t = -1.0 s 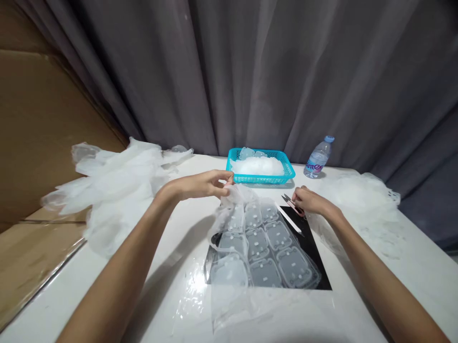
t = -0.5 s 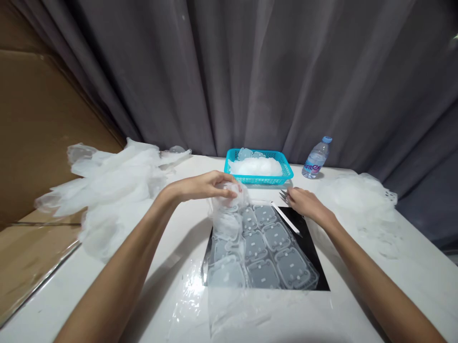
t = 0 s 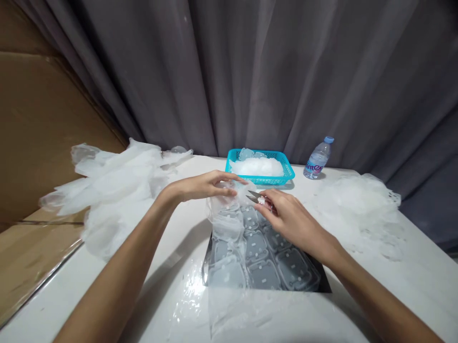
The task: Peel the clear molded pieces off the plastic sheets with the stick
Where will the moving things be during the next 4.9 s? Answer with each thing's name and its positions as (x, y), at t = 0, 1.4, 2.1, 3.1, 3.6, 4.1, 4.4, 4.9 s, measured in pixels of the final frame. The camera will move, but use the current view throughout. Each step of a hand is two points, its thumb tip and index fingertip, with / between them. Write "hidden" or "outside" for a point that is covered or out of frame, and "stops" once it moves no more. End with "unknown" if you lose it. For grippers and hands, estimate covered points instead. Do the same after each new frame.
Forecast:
small pink-handled snips: (260, 199) (251, 187) (253, 188) (243, 211) (245, 213) (273, 193) (275, 189) (271, 197)
left hand: (239, 195)/(247, 184) (250, 204)/(255, 189) (245, 201)/(245, 187) (232, 197)/(240, 190) (233, 209)/(242, 191) (236, 213)/(247, 190) (236, 206)/(248, 191) (239, 198)/(247, 191)
right hand: (259, 202)/(260, 205) (252, 197)/(254, 182) (254, 196)/(255, 186) (246, 219)/(245, 213) (250, 222)/(249, 220) (263, 193)/(274, 199) (263, 190)/(274, 199) (259, 197)/(273, 207)

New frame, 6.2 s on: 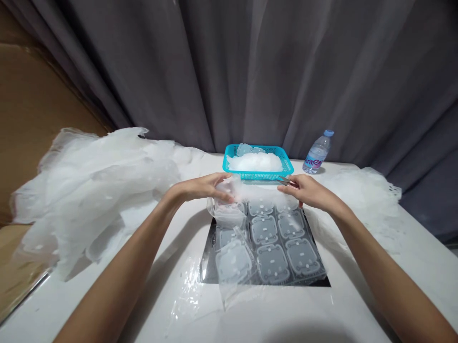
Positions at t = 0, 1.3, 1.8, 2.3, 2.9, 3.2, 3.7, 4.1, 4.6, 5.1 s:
small pink-handled snips: (288, 181) (288, 183) (287, 186) (285, 186) (284, 187) (273, 189) (254, 201) (252, 205) (250, 199) (248, 198)
clear molded plastic sheet: (263, 233) (264, 236) (264, 236) (252, 244) (253, 242) stops
left hand: (234, 201)/(237, 181) (237, 216)/(237, 207) (226, 216)/(229, 214) unknown
right hand: (275, 189)/(292, 192) (278, 189)/(291, 192) (278, 191)/(291, 195) (276, 192)/(289, 195) (280, 193)/(291, 196) (270, 193)/(273, 196) (254, 207)/(255, 204) (252, 213)/(252, 211) (249, 204)/(249, 203) (248, 204)/(250, 202)

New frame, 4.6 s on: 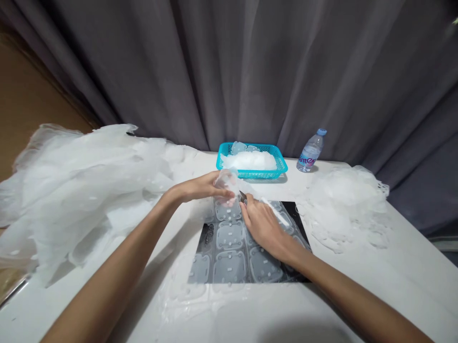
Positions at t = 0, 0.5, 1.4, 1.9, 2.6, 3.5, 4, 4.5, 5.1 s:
small pink-handled snips: (244, 198) (242, 197) (241, 190) (242, 186) (248, 181) (239, 191) (248, 181) (253, 228) (242, 224)
clear molded plastic sheet: (245, 240) (245, 240) (245, 239) (245, 239) (243, 240) (241, 244) (240, 242) (238, 244) (235, 247)
left hand: (239, 196)/(236, 189) (236, 194)/(240, 178) (235, 195)/(237, 174) (237, 199)/(241, 174) (225, 200)/(225, 193) (230, 208)/(239, 179) (222, 199)/(224, 187) unknown
right hand: (242, 203)/(243, 203) (241, 204)/(244, 202) (248, 203)/(243, 191) (248, 198)/(245, 182) (246, 188)/(248, 181) (238, 198)/(241, 185) (246, 188)/(247, 183) (253, 233)/(250, 229) (241, 228)/(238, 222)

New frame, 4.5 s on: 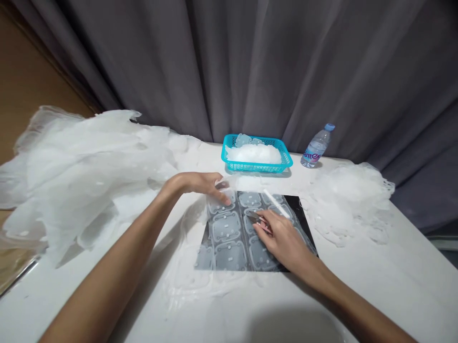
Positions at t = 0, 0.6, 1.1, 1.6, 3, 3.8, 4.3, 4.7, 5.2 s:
small pink-handled snips: (258, 219) (246, 215) (248, 209) (257, 236) (250, 233) (247, 228) (253, 239) (251, 241) (245, 231)
clear molded plastic sheet: (242, 234) (240, 236) (238, 237) (241, 238) (258, 222) (260, 220) (261, 222) (263, 223) (265, 221)
right hand: (258, 224)/(254, 220) (246, 219)/(242, 213) (251, 215)/(245, 207) (253, 241)/(249, 234) (254, 242)/(247, 225) (253, 239)/(245, 220) (260, 254)/(252, 233) (258, 252)/(249, 232) (262, 247)/(240, 227)

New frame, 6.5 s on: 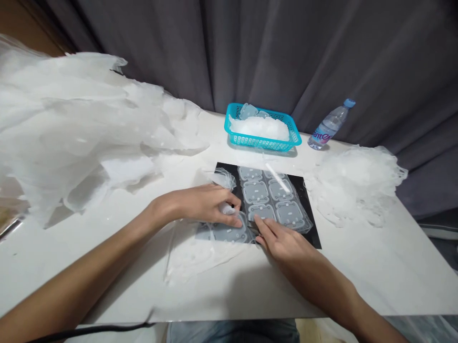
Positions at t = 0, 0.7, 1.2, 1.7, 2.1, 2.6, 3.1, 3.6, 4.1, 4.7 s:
small pink-handled snips: (254, 227) (258, 251) (262, 265) (256, 255) (251, 249) (248, 253) (244, 259) (235, 258) (233, 249) (234, 239)
left hand: (240, 224)/(232, 220) (240, 222)/(247, 216) (240, 218)/(252, 208) (238, 219)/(252, 205) (237, 217)/(252, 204) (232, 219)/(252, 203) (234, 207)/(249, 203) (233, 210)/(249, 203) (227, 209)/(244, 199) (228, 210)/(245, 198)
right hand: (267, 242)/(252, 218) (266, 270)/(263, 239) (271, 250)/(246, 261) (262, 240)/(242, 248) (259, 241)/(242, 247) (260, 243)/(236, 248) (255, 248)/(231, 251) (247, 252)/(225, 255) (242, 236)/(220, 243) (239, 222)/(228, 241)

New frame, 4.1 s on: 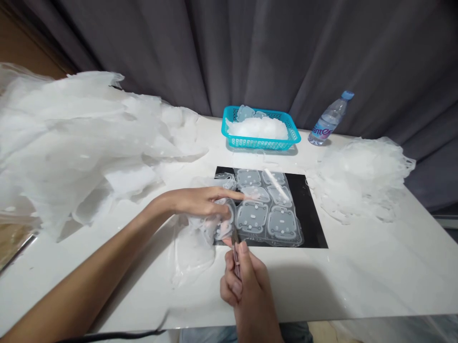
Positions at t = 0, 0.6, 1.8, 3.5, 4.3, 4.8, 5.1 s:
small pink-handled snips: (236, 252) (237, 242) (234, 224) (295, 176) (280, 160) (283, 161) (286, 161)
clear molded plastic sheet section: hidden hidden (203, 237) hidden (115, 180) (134, 177) (145, 173)
right hand: (244, 240)/(224, 247) (241, 226)/(232, 244) (238, 213)/(230, 236) (296, 184)/(294, 189) (283, 165)/(284, 166) (263, 164)/(264, 159) (189, 158)/(194, 124)

